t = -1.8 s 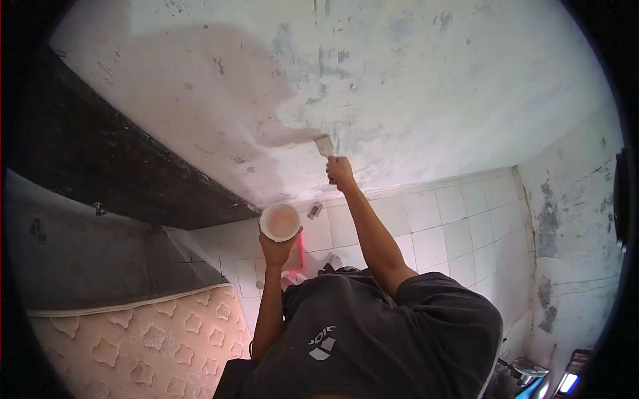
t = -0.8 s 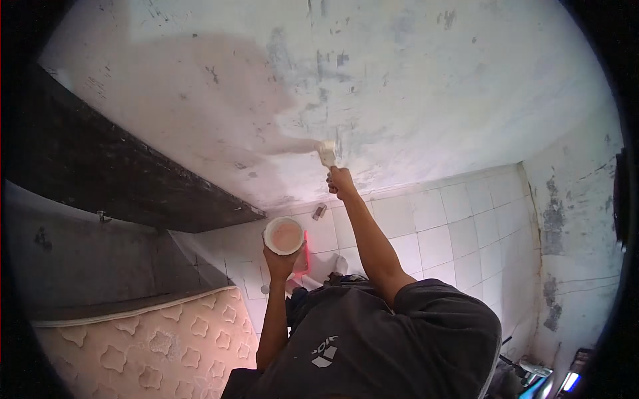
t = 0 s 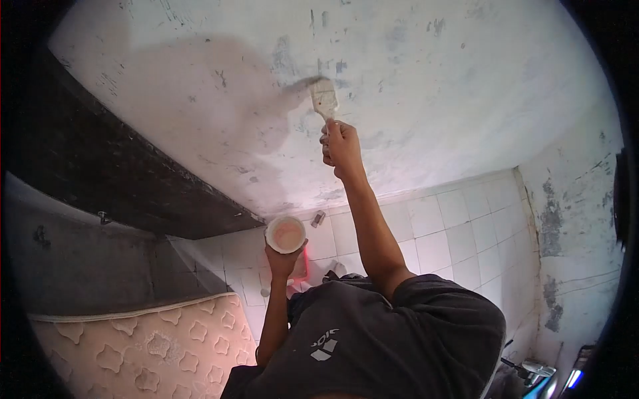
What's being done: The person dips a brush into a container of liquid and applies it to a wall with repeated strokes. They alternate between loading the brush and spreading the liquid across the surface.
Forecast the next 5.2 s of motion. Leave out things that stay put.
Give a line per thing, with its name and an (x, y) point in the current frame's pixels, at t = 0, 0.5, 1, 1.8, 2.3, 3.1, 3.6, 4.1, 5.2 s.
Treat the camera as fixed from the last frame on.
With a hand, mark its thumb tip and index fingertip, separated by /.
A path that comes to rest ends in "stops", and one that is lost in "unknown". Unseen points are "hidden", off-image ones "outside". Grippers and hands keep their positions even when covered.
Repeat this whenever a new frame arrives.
white paintbrush: (326, 104) (326, 144) (331, 130) (330, 149) (313, 89) (305, 122) (277, 59) (310, 167) (273, 117)
small white paint container: (286, 234) (289, 234) (292, 238) (293, 236) (296, 239) (268, 244) (252, 245) (244, 247) (241, 253)
left hand: (306, 242)/(283, 227) (309, 242)/(287, 228) (313, 246)/(291, 231) (313, 244)/(290, 228) (315, 247)/(291, 232) (288, 252)/(267, 235) (267, 254)/(252, 238) (261, 257)/(244, 240) (256, 262)/(241, 246)
right hand: (329, 119)/(324, 133) (326, 155)/(326, 162) (331, 140)/(331, 150) (330, 157)/(331, 165) (321, 108)/(318, 124) (305, 132)/(305, 142) (287, 78)/(282, 93) (310, 170)/(311, 175) (281, 131)/(282, 141)

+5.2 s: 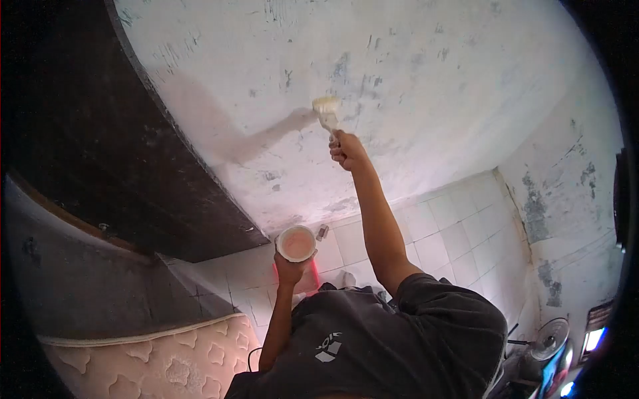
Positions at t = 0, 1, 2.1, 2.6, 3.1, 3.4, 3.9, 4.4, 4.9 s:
white paintbrush: (327, 118) (324, 69) (322, 163) (320, 83) (314, 116) (316, 153) (327, 157) (336, 71) (323, 89)
left hand: (312, 252)/(297, 238) (312, 258)/(292, 242) (307, 245)/(285, 231) (306, 247)/(287, 232) (305, 248)/(283, 234) (308, 245)/(286, 232) (313, 249)/(291, 234) stops
right hand: (333, 130)/(335, 139) (326, 78)/(332, 91) (319, 175)/(321, 182) (314, 102)/(320, 109) (307, 137)/(311, 143) (311, 170)/(316, 173) (323, 169)/(326, 172) (331, 89)/(340, 99) (316, 109)/(326, 117)

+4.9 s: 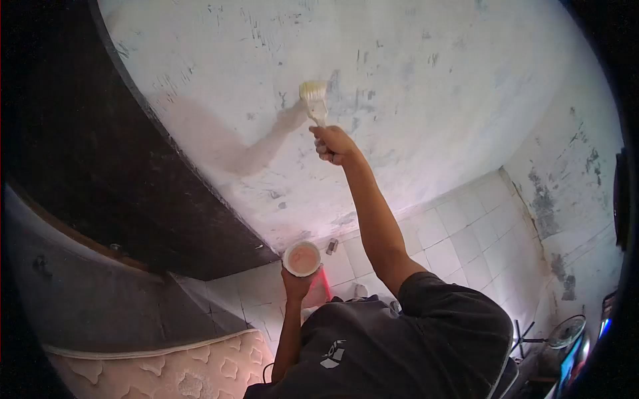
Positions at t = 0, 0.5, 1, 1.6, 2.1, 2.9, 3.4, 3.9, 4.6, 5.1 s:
white paintbrush: (316, 108) (321, 122) (310, 123) (311, 127) (303, 56) (318, 171) (301, 68) (241, 173) (234, 282) (251, 288)
small white paint container: (302, 258) (301, 261) (298, 262) (294, 262) (293, 264) (290, 268) (282, 273) (254, 286) (240, 290) (251, 287)
left hand: (320, 267)/(299, 252) (318, 270)/(301, 255) (315, 268)/(295, 254) (312, 270)/(293, 255) (312, 272)/(292, 258) (308, 275)/(287, 260) (301, 281)/(279, 265) (272, 296)/(248, 278) (258, 294)/(232, 280) (268, 292)/(243, 277)
right hand: (311, 128)/(321, 135) (325, 142)/(327, 150) (315, 136)/(318, 145) (318, 134)/(322, 143) (315, 64)/(319, 73) (322, 176)/(325, 180) (312, 76)/(321, 86) (264, 188)/(274, 204) (250, 278)/(260, 274) (261, 287)/(273, 279)

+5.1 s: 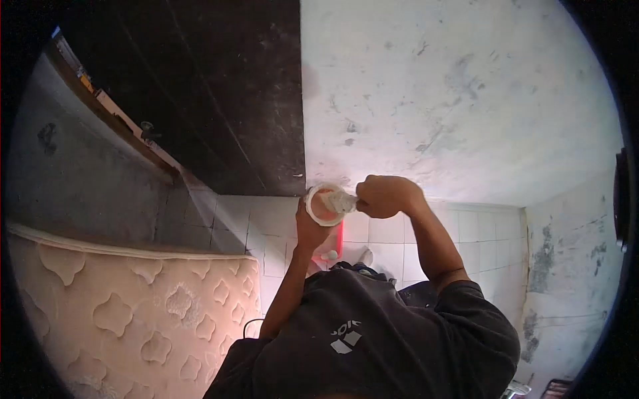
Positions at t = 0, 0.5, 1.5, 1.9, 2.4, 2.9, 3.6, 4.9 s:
white paintbrush: (342, 202) (346, 213) (350, 214) (350, 210) (362, 195) (367, 188) (405, 81) outside
small white paint container: (326, 204) (341, 216) (341, 212) (342, 208) (338, 194) (342, 190) (347, 183) (296, 175)
left hand: (342, 216)/(322, 190) (356, 229)/(338, 199) (354, 228)/(343, 204) (356, 221)/(343, 198) (356, 208)/(339, 182) (360, 204)/(342, 176) (365, 198)/(347, 174) (306, 195)/(302, 169)
right hand: (358, 205)/(369, 201) (359, 214)/(366, 212) (370, 213)/(375, 217) (372, 215)/(371, 218) (390, 204)/(389, 211) (394, 202)/(390, 213) (426, 110)/(409, 116) outside

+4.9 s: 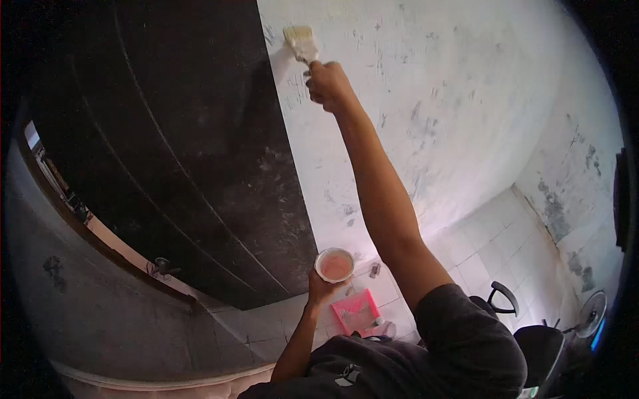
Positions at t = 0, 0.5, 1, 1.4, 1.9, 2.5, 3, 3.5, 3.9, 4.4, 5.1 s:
white paintbrush: (305, 50) (334, 169) (319, 91) (324, 14) (330, 143) (335, 134) (325, 32) (385, 86) (396, 34) (396, 138) (408, 9)
small white paint container: (334, 265) (325, 271) (330, 272) (334, 272) (328, 271) (328, 273) (335, 277) (339, 271) (357, 261) (363, 257) (363, 264)
left hand: (349, 277)/(337, 259) (342, 280)/(329, 267) (347, 282)/(334, 267) (351, 285)/(339, 266) (344, 282)/(333, 266) (346, 285)/(331, 266) (351, 289)/(337, 270) (354, 282)/(340, 264) (374, 274)/(361, 256) (378, 266)/(367, 251) (376, 277)/(363, 258)
right hand: (310, 63)/(304, 75) (342, 178)/(338, 186) (327, 98)/(325, 109) (331, 29)/(325, 38) (334, 156)/(333, 165) (338, 147)/(342, 155) (332, 41)/(335, 47) (396, 105)/(390, 115) (408, 58)/(410, 53) (411, 147)/(409, 147) (421, 27)/(420, 27)

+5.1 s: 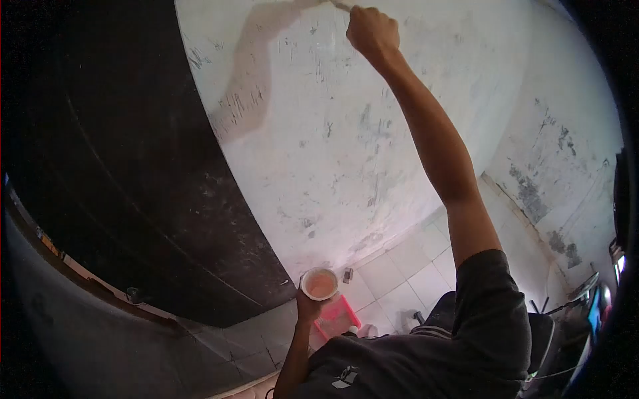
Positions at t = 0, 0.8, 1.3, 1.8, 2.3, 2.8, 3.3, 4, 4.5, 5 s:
white paintbrush: (341, 6) (339, 179) (330, 271) (315, 284) (323, 289) (326, 287) (327, 283) (331, 282) (325, 281) (349, 270)
small white paint container: (319, 284) (314, 280) (315, 284) (318, 289) (319, 292) (319, 293) (319, 290) (320, 285) (317, 285) (333, 276)
left hand: (335, 296)/(319, 278) (331, 289)/(312, 269) (333, 292)/(313, 274) (338, 296)/(316, 275) (336, 300)/(316, 278) (336, 302)/(318, 281) (336, 299)/(317, 277) (337, 295)/(320, 274) (336, 292)/(318, 273) (350, 285)/(334, 267)
right hand: (357, 25)/(357, 25) (363, 183)/(362, 181) (352, 261)/(355, 259) (331, 290)/(329, 285) (338, 287)/(340, 281) (342, 283)/(350, 278) (349, 278)/(354, 276) (356, 281)/(354, 279) (352, 287)/(340, 277) (377, 273)/(370, 268)

